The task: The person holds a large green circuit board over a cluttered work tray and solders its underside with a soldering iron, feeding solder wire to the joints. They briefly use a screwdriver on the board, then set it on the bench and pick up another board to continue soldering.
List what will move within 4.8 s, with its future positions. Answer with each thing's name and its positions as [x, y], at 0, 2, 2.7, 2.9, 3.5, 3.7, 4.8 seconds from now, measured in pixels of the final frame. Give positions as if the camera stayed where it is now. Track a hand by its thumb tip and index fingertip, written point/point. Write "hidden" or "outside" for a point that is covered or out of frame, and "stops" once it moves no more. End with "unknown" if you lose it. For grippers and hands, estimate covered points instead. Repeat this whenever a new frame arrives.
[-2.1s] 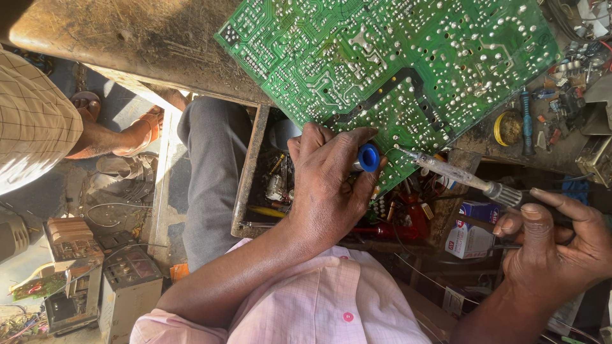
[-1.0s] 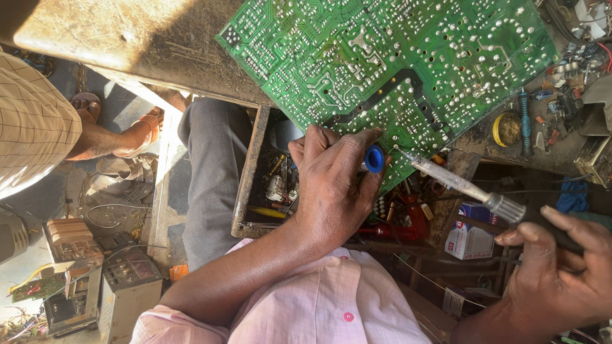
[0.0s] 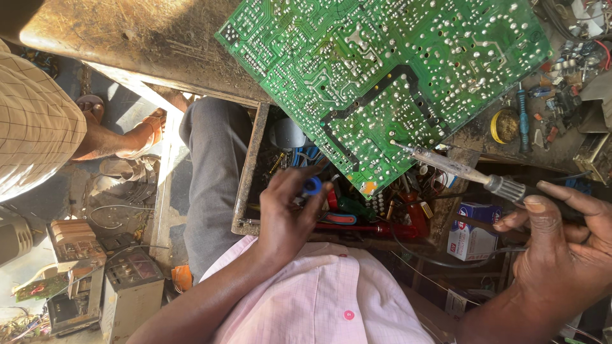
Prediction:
soldering iron: [499, 186] [489, 183] [503, 175] [503, 174] [509, 187] [505, 190] [489, 211]
right hand: [537, 196]/[549, 195] [523, 191]/[529, 189] [541, 182]/[541, 179] [545, 180]/[542, 179] [550, 201]/[558, 191] [539, 208]/[550, 197] [510, 242]/[520, 226]

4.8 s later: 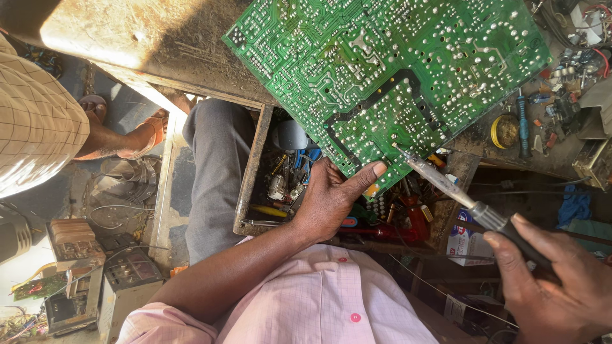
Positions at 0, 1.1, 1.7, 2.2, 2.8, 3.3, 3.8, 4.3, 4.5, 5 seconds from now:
large green circuit board: [388, 56] [389, 29] [388, 31] [393, 51] [392, 62] stops
soldering iron: [484, 214] [454, 202] [462, 194] [481, 210] [485, 210] [502, 196] [501, 204] [496, 205] stops
left hand: [381, 169]/[381, 160] [380, 160]/[348, 153] [383, 157]/[378, 151] [385, 159]/[387, 156] [389, 172]/[386, 164] [392, 173]/[391, 164] [390, 172]/[388, 163] [387, 173]/[383, 160] [386, 173]/[381, 160] [387, 173]/[386, 162]
right hand: [503, 245]/[513, 229] [462, 223]/[469, 213] [472, 227]/[476, 210] [492, 228]/[513, 215] [500, 226]/[519, 219] [520, 212]/[538, 203] [520, 223]/[535, 212] [515, 225]/[532, 208] stops

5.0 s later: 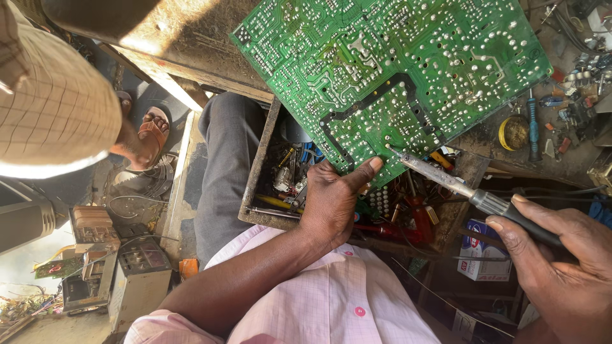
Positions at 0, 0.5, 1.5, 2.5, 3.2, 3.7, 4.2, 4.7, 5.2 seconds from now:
soldering iron: [485, 201] [486, 200] [490, 202] [487, 204] [493, 191] [494, 192] [501, 192] [502, 188] [510, 182]
left hand: [378, 165]/[377, 155] [379, 164]/[375, 153] [386, 183]/[390, 157] [353, 139]/[377, 127] [345, 142]/[372, 127] [348, 143]/[378, 130] stops
right hand: [502, 221]/[518, 202] [502, 218]/[520, 208] [506, 219]/[526, 212] [504, 222]/[522, 213] [519, 205]/[523, 195] [514, 203]/[529, 195] [528, 205]/[539, 195] [527, 215]/[541, 204] [541, 201]/[551, 190]

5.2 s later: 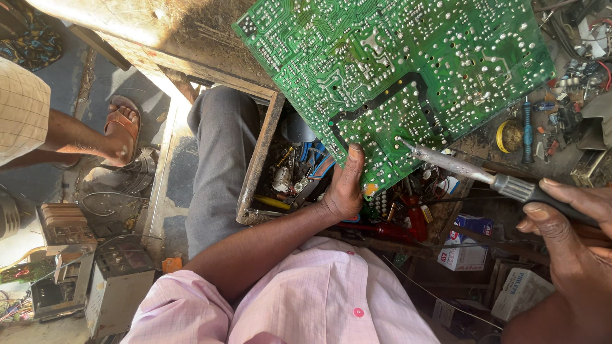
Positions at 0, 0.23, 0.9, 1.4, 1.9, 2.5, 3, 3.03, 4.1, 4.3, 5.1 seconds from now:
soldering iron: [507, 186] [505, 186] [516, 168] [516, 175] [507, 189] [506, 183] [507, 177] [506, 178] [510, 171] [512, 171] [505, 179]
left hand: [352, 143]/[382, 131] [353, 144]/[382, 130] [354, 146]/[376, 129] [362, 160]/[368, 134] [363, 161]/[370, 138] [363, 158]/[372, 139] [364, 164]/[366, 139] [364, 165]/[366, 139] [340, 141]/[377, 120] [341, 143]/[374, 120] [354, 153]/[371, 135]
right hand: [537, 204]/[546, 194] [534, 205]/[545, 198] [543, 185]/[551, 171] [544, 196]/[548, 179] [525, 206]/[537, 189] [526, 199]/[535, 182] [528, 193]/[535, 175] [527, 193]/[534, 176] [535, 185]/[541, 170] [538, 184]/[542, 173] [536, 205]/[537, 189]

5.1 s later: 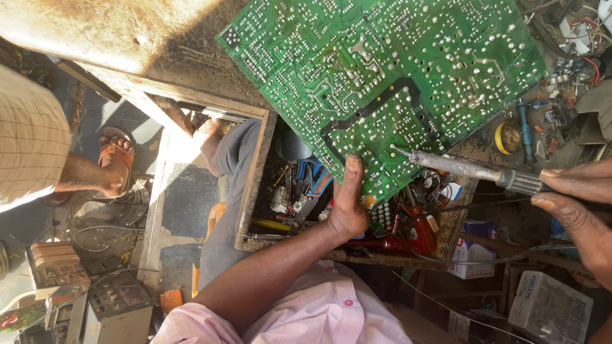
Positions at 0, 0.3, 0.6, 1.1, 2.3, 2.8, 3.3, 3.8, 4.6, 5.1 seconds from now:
large green circuit board: [387, 62] [386, 63] [387, 63] [387, 62] [379, 44] [380, 41] [383, 40] [384, 41] [379, 41] [377, 41]
soldering iron: [513, 180] [510, 183] [506, 186] [507, 186] [504, 162] [503, 161] [504, 162] [501, 165] [492, 166] [492, 168]
left hand: [354, 164]/[370, 145] [365, 173]/[366, 148] [363, 173]/[363, 148] [362, 169]/[364, 146] [336, 138]/[363, 114] [332, 131]/[367, 110] [358, 134]/[362, 117] [374, 148]/[367, 120] [362, 143]/[361, 118] [360, 160]/[355, 129]
right hand: [549, 204]/[547, 187] [542, 206]/[544, 191] [543, 209]/[542, 194] [540, 211]/[538, 194] [524, 168]/[536, 156] [523, 169]/[535, 158] [526, 170]/[537, 165] [528, 179]/[534, 167] [511, 172]/[521, 161] [523, 176]/[527, 169]

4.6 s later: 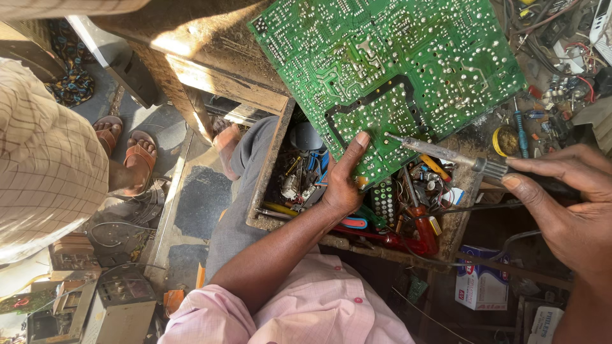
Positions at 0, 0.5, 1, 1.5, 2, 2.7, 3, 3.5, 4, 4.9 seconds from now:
large green circuit board: [387, 58] [386, 60] [375, 57] [351, 58] [336, 56] [336, 56] [336, 53] [357, 62] [371, 72] [375, 74]
soldering iron: [488, 168] [489, 172] [558, 207] outside [562, 166] [569, 170] stops
small blue screwdriver: [520, 127] [520, 127] [520, 127] [520, 127] [520, 127] [547, 146] outside [513, 192] [452, 205] [409, 181]
left hand: [369, 147]/[370, 126] [367, 167]/[364, 135] [350, 168]/[348, 146] [315, 149]/[335, 129] [305, 155]/[325, 136] [309, 155]/[331, 143] [311, 157]/[335, 145] [331, 160]/[345, 149] [340, 161]/[353, 149] [353, 177]/[354, 155]
right hand: [506, 175]/[515, 166] [519, 181]/[522, 175] outside outside [540, 195]/[551, 189] [524, 172]/[534, 173] outside [527, 207]/[526, 196] [445, 220]/[457, 213] [414, 206]/[413, 206]

